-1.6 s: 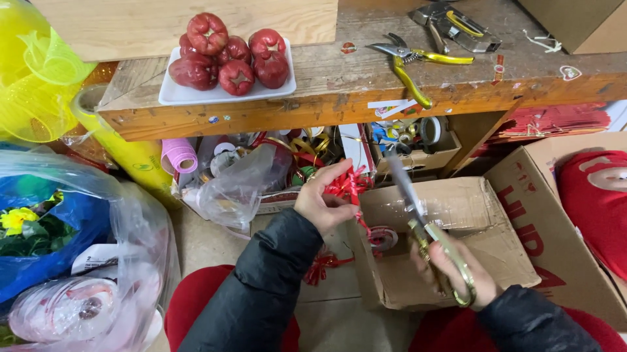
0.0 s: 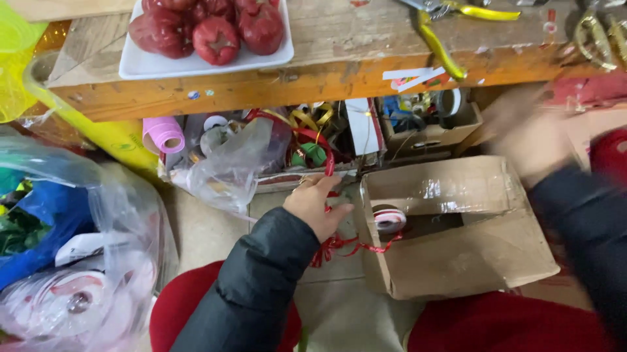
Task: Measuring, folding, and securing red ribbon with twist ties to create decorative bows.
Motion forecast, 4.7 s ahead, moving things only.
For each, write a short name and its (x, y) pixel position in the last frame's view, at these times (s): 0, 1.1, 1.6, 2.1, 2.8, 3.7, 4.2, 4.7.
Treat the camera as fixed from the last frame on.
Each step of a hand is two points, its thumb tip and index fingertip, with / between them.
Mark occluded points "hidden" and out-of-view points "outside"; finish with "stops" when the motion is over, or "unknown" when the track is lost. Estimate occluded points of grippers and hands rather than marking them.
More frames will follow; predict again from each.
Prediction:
red printed ribbon strip: (374, 246) (405, 221) (444, 215) (448, 205) (420, 199) (319, 148) (317, 150) (403, 187)
left hand: (350, 207)/(338, 178) (398, 194)/(410, 194) (423, 233)/(424, 233) (405, 215)/(400, 200) (405, 211)/(399, 201) (327, 148)/(326, 142) (328, 150)/(324, 147) (399, 191)/(391, 188)
right hand: (566, 104)/(555, 105) (401, 240)/(405, 242) (446, 192)/(440, 183) (453, 184)/(448, 176) (433, 199)/(418, 178) (391, 51)/(396, 44) (409, 57)/(410, 64) (437, 188)/(432, 185)

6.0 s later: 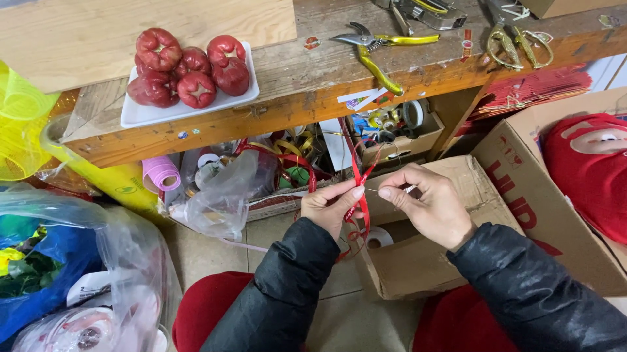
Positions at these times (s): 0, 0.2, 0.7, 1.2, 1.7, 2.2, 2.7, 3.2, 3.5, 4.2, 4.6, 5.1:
red printed ribbon strip: (361, 188) (362, 189) (367, 192) (372, 196) (373, 196) (444, 170) (465, 164) (406, 194) (410, 190) (406, 195) (407, 199) (399, 209)
thin gold twist tie: (373, 190) (371, 194) (367, 198) (371, 198) (370, 198) (379, 195) (389, 193) (399, 191) (402, 190) (398, 194) (399, 197) (387, 204)
left hand: (365, 189)/(357, 179) (361, 191)/(355, 182) (365, 194)/(362, 185) (368, 195)/(367, 179) (367, 197)/(356, 187) (378, 228)/(384, 219) (371, 213)/(379, 210) (367, 202)/(366, 185) (359, 207)/(367, 200) (367, 212)/(370, 217) (376, 197)/(386, 236) (381, 210)/(373, 203)
right hand: (382, 188)/(382, 190) (376, 194)/(378, 195) (370, 195)/(371, 196) (366, 193)/(367, 191) (368, 192)/(371, 186) (486, 132)/(497, 130) (480, 146)/(490, 140) (406, 188)/(405, 182) (409, 185)/(407, 180) (402, 192)/(403, 188) (403, 196)/(402, 192) (392, 207)/(389, 204)

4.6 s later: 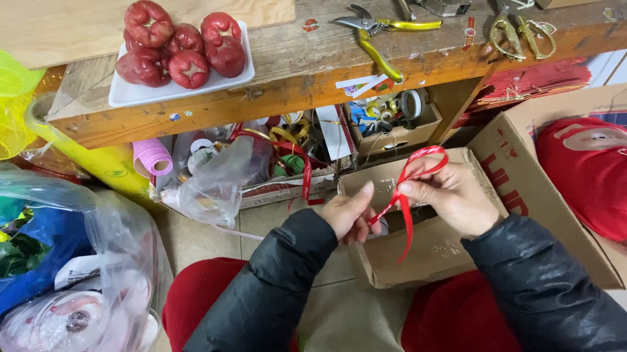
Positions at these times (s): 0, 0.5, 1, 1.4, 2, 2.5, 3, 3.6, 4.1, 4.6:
red printed ribbon strip: (402, 189) (394, 200) (391, 196) (390, 193) (376, 201) (374, 198) (377, 200) (371, 225) (380, 226) (371, 201)
thin gold twist tie: (394, 187) (382, 194) (381, 191) (382, 190) hidden hidden hidden hidden hidden hidden
left hand: (371, 187)/(380, 226) (375, 200)/(367, 193) (373, 204)/(370, 173) (372, 207)/(373, 173) (367, 210)/(364, 176) (374, 210)/(370, 176) (378, 214)/(373, 174) (359, 197)/(371, 209) (366, 242)/(370, 237) (373, 214)/(371, 203)
right hand: (398, 186)/(397, 181) (387, 197)/(383, 194) (390, 192)/(386, 189) (390, 191)/(386, 189) (375, 198)/(373, 194) (370, 193)/(371, 193) (361, 192)/(364, 190) (371, 233)/(366, 229) (387, 225)/(390, 226) (381, 208)/(377, 208)

